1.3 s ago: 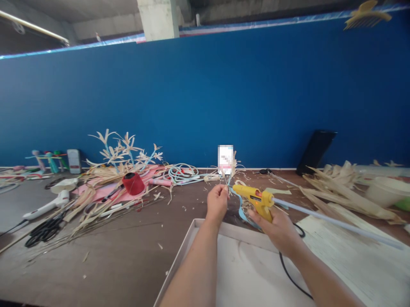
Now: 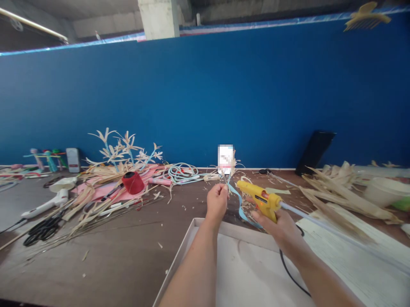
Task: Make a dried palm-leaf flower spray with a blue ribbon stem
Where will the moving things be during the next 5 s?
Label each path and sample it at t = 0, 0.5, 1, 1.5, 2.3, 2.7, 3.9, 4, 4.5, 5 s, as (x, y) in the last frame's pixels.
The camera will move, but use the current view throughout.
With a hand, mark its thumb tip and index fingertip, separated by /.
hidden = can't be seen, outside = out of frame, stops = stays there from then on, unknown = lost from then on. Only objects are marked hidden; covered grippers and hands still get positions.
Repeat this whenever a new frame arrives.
right hand: (253, 210)/(250, 203) (252, 206)/(250, 211) (249, 209)/(253, 218) (248, 208)/(249, 212) (248, 210)/(251, 218) (248, 211)/(254, 220) (257, 206)/(252, 215) (256, 207)/(256, 222) (255, 207)/(255, 222) (254, 206)/(259, 227)

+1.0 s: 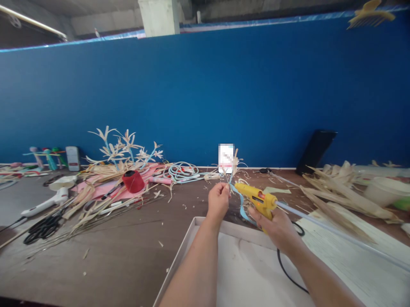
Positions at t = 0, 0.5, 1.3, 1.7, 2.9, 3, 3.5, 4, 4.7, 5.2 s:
right hand: (251, 208)/(254, 217) (250, 207)/(250, 211) (249, 209)/(252, 217) (249, 210)/(255, 219) (258, 206)/(253, 214) (257, 206)/(257, 221) (256, 206)/(256, 221) (255, 205)/(260, 226) (255, 205)/(261, 228) (255, 207)/(262, 228)

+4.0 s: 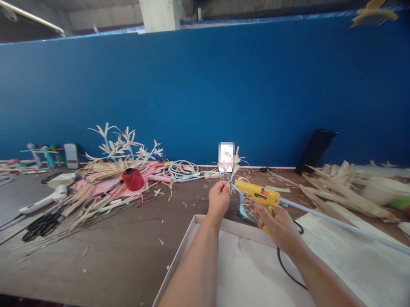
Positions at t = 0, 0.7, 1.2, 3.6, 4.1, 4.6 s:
yellow hot glue gun: (263, 195) (263, 195) (262, 196) hidden hidden (344, 239)

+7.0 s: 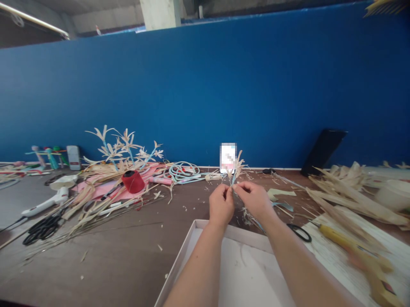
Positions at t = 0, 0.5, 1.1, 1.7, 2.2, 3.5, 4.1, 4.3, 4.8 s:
palm-leaf flower spray with blue ribbon stem: (235, 171) (239, 170) (240, 169) (234, 171) (231, 171) (239, 167) stops
left hand: (231, 188)/(232, 195) (231, 189)/(233, 197) (233, 190)/(236, 196) (231, 188)/(235, 191) (229, 188)/(233, 191) (235, 195)/(234, 182) (242, 196)/(238, 181) (239, 191)/(233, 178) (237, 186)/(238, 184)
right hand: (235, 186)/(234, 190) (234, 184)/(236, 191) (235, 185)/(237, 190) (235, 186)/(233, 188) (236, 188)/(233, 187) (237, 182)/(236, 186) (239, 180)/(239, 185) stops

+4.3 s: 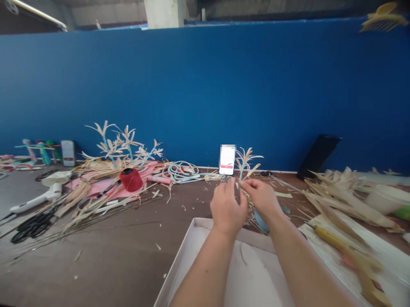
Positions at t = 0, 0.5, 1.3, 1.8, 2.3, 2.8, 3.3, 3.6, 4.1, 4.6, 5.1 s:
left hand: (239, 192)/(234, 178) (238, 187)/(238, 184) (244, 189)/(243, 185) (242, 188)/(241, 183) (239, 188)/(240, 190) (235, 187)/(237, 188) (238, 187)/(241, 185) (239, 186)/(243, 187) (236, 188)/(238, 190) stops

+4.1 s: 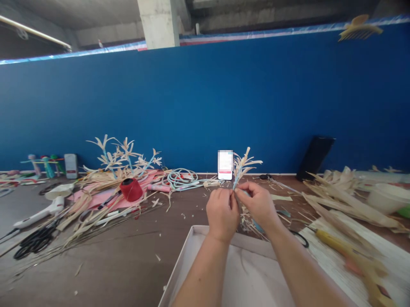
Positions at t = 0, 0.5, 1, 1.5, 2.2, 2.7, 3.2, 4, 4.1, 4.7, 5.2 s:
left hand: (233, 194)/(235, 197) (233, 195)/(234, 199) (232, 195)/(233, 198) (234, 196)/(235, 193) (234, 192)/(236, 189) (236, 192)/(240, 194) (235, 194)/(237, 197) (233, 193)/(236, 196) (234, 193)/(237, 195) (205, 186)/(206, 185) (175, 200)/(169, 203)

